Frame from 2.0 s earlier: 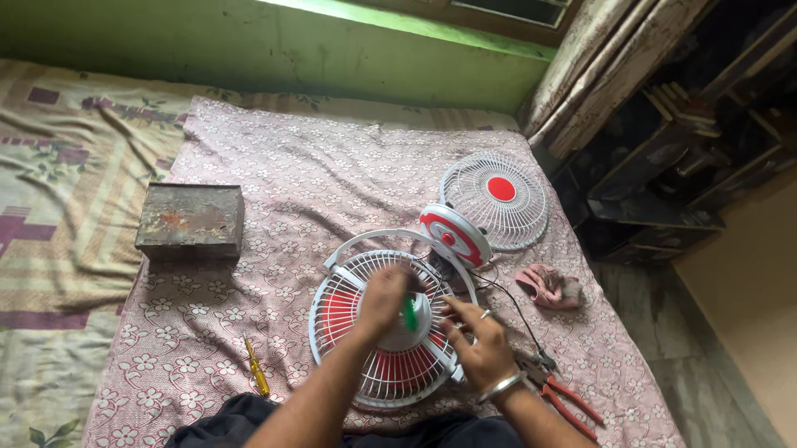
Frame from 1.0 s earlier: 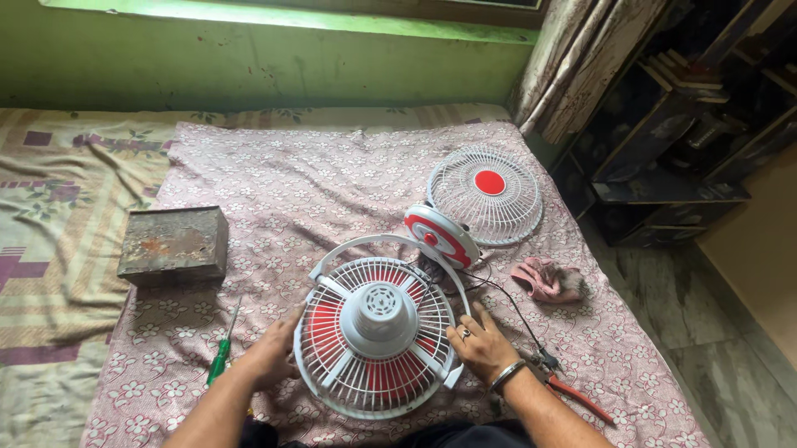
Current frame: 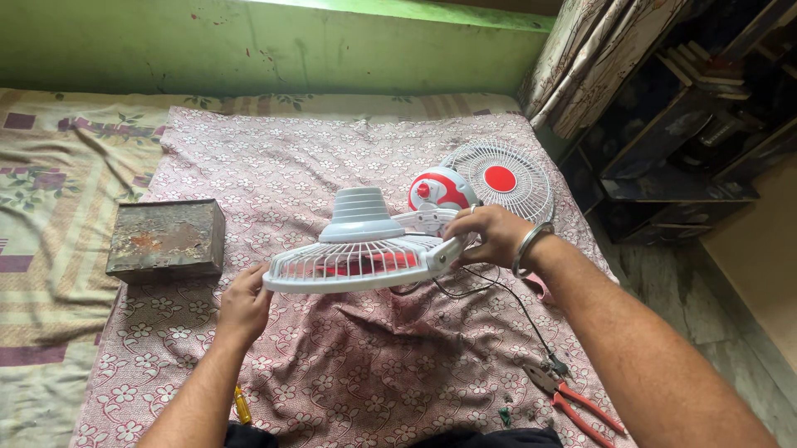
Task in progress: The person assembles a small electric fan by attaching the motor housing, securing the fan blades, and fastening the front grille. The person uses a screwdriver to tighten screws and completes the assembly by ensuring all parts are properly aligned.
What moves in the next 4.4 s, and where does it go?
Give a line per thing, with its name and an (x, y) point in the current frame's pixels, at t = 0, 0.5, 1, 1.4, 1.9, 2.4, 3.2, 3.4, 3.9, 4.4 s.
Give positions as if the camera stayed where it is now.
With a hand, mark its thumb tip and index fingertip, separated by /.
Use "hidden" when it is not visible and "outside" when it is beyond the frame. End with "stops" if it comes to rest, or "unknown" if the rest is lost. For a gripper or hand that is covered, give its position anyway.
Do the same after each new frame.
white and red table fan body: (367, 246) (415, 277) (395, 300) (395, 303) (397, 308) (398, 302) (405, 296) (400, 299) (393, 309) (396, 309)
white front grille with red center: (497, 188) (497, 188) (497, 188) (497, 188) (491, 185) (498, 195) (473, 235) (315, 309) (259, 369) (277, 353)
left hand: (276, 277)/(273, 263) (292, 267)/(304, 289) (298, 294)/(298, 315) (296, 299)/(297, 326) (295, 302)/(296, 324) (296, 297)/(298, 316) (299, 289)/(317, 293) (283, 285)/(324, 298) (273, 293)/(314, 293) (290, 295)/(288, 277)
right hand: (456, 259)/(442, 240) (488, 184)/(477, 196) (451, 219)/(452, 222) (527, 216)/(537, 215) (528, 217)/(533, 238) (543, 221)/(543, 233) (606, 213)/(617, 219) (524, 237)/(527, 245) (449, 274)/(458, 271) (462, 279)/(477, 273)

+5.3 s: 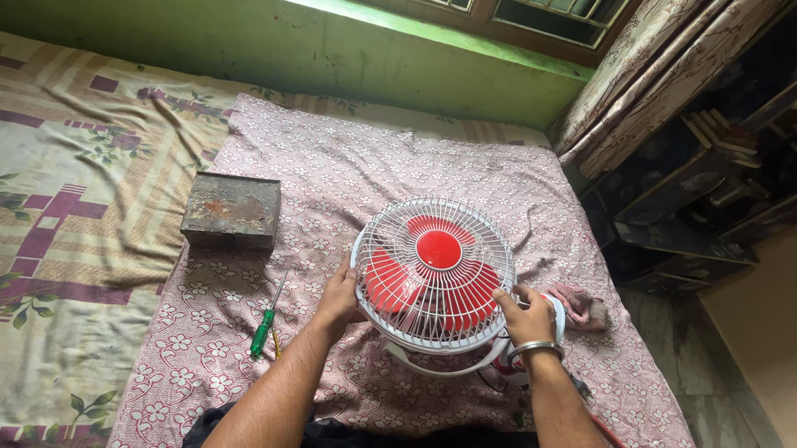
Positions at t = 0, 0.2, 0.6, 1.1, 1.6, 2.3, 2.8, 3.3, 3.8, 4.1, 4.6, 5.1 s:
white and red table fan body: (436, 295) (436, 296) (437, 297) (440, 293) (439, 279) (445, 287) (446, 285) (439, 289) (432, 290) (431, 297) (431, 297) (420, 301)
white front grille with red center: (435, 268) (436, 269) (434, 271) (433, 271) (432, 263) (439, 271) (440, 271) (429, 270) (423, 268) (421, 273) (424, 271) (414, 274)
left hand: (351, 270)/(349, 253) (350, 272)/(349, 255) (353, 277)/(369, 274) (351, 277)/(367, 275) (367, 304)/(366, 298) (384, 322)/(372, 315) (383, 324)/(375, 315) (358, 298)/(358, 292) (344, 275)/(350, 269) (344, 271)/(350, 265) (342, 263)/(349, 257) (335, 253)/(345, 257)
right hand: (497, 292)/(517, 288) (497, 295)/(524, 284) (498, 298)/(524, 282) (533, 325)/(543, 323) (534, 269)/(538, 263) (474, 353)/(470, 360) (535, 296)/(535, 305) (499, 318)/(495, 326) (537, 289)/(540, 285) (504, 287)/(496, 284) (502, 296)/(497, 286) (486, 315)/(484, 312)

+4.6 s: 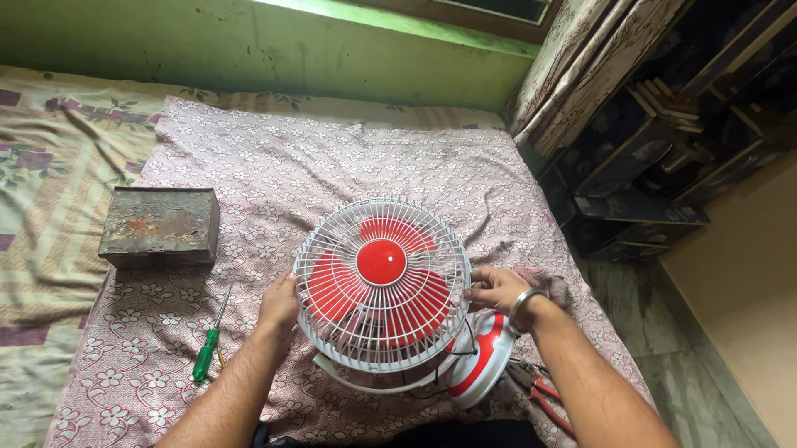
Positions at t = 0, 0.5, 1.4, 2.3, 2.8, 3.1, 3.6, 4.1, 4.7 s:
white and red table fan body: (391, 304) (381, 309) (376, 310) (378, 315) (388, 315) (389, 321) (383, 326) stops
white front grille with red center: (382, 276) (373, 280) (367, 286) (374, 290) (387, 294) (390, 301) (389, 309) (390, 319) (392, 311)
left hand: (290, 278)/(300, 270) (283, 268)/(296, 270) (285, 279)/(297, 275) (277, 274)/(294, 268) (284, 265)/(303, 256) (282, 257)/(299, 258) (292, 254)/(315, 271) stops
right hand: (465, 295)/(460, 283) (450, 316)/(448, 312) (449, 259)/(442, 265) (440, 213)/(443, 225) (425, 213)/(422, 224) (430, 218)/(427, 225) (357, 200)/(364, 201) (350, 218)/(356, 213) (405, 210)/(405, 214)

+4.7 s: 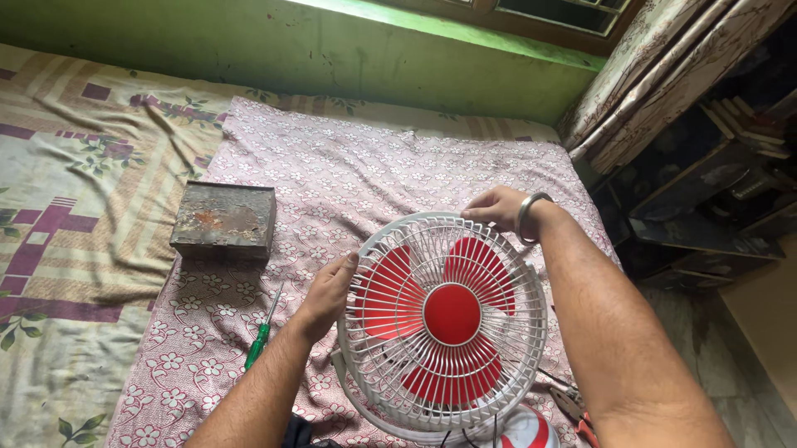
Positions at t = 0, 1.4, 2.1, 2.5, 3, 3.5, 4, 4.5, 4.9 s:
white and red table fan body: (441, 336) (443, 307) (456, 283) stops
white front grille with red center: (446, 320) (436, 282) (455, 270) stops
green-handled screwdriver: (263, 331) (263, 331) (263, 331) (263, 331) (267, 296) (450, 335) (437, 333) (437, 329) (428, 329)
left hand: (353, 255)/(372, 272) (336, 264)/(361, 271) (374, 302)/(394, 299) (325, 304)/(314, 295) (274, 317)/(263, 317) (421, 326)/(424, 328) (390, 333)/(390, 311) (393, 329)/(395, 312) (400, 333)/(383, 315)
right hand: (464, 216)/(462, 220) (517, 254)/(508, 259) (506, 196)/(506, 192) (522, 302)/(536, 268) (511, 387)/(525, 346) (480, 378)/(481, 346) (467, 340)/(448, 323) (455, 343)/(444, 317) (405, 327)/(424, 313)

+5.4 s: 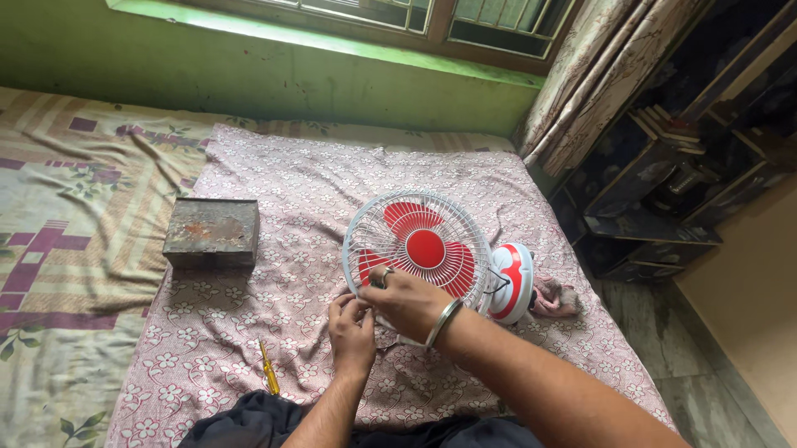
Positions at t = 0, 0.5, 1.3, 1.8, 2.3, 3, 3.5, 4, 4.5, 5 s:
green-handled screwdriver: (384, 299) (377, 299) hidden hidden hidden (387, 288) (361, 218) stops
left hand: (369, 309)/(368, 305) (372, 308)/(372, 303) (370, 310)/(373, 302) (370, 308)/(371, 297) (368, 309)/(371, 298) (330, 280)/(319, 284) (339, 248)/(338, 237) (344, 245)/(344, 239) (346, 232)/(347, 230) (345, 231)/(349, 229)
right hand: (373, 307)/(370, 292) (376, 297)/(376, 286) (377, 300)/(389, 293) (372, 296)/(393, 286) (366, 294)/(380, 282) (382, 287)/(375, 275) (362, 214)/(356, 201) (353, 215)/(349, 205) (337, 215)/(361, 210) (342, 208)/(354, 205)

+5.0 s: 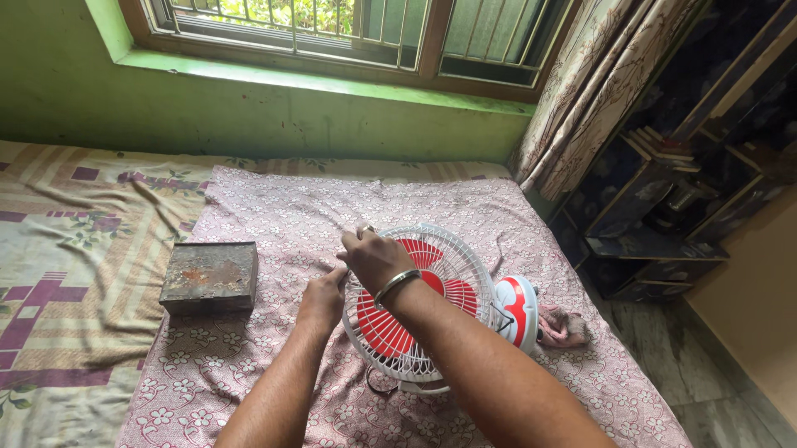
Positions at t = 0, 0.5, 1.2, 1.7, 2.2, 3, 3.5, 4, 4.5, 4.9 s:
white and red table fan body: (423, 307) (423, 307) (432, 309) (429, 298) (443, 230) (458, 259) (453, 261) (449, 261) (445, 244) (459, 249)
white front grille with red center: (421, 297) (421, 297) (427, 298) (424, 287) (451, 211) (461, 253) (456, 253) (451, 256) (447, 244) (458, 248)
green-handled screwdriver: (356, 265) (357, 263) (538, 281) (544, 284) (505, 323) (456, 347) (451, 352) (449, 352) (440, 329) (464, 331)
left hand: (346, 276)/(350, 273) (347, 281)/(344, 272) (378, 310)/(338, 300) (383, 300)/(364, 291) (425, 185)/(395, 139) (429, 233)/(442, 169) (430, 212)/(416, 167) (425, 205)/(402, 181) (419, 200)/(392, 169) (420, 205)/(387, 171)
right hand: (341, 255)/(352, 251) (358, 242)/(374, 245) (536, 295)/(528, 304) (510, 305)/(537, 302) (471, 306)/(477, 322) (416, 345)/(435, 352) (414, 348)/(433, 354) (413, 350)/(430, 354) (412, 327)/(426, 325) (454, 327)/(442, 340)

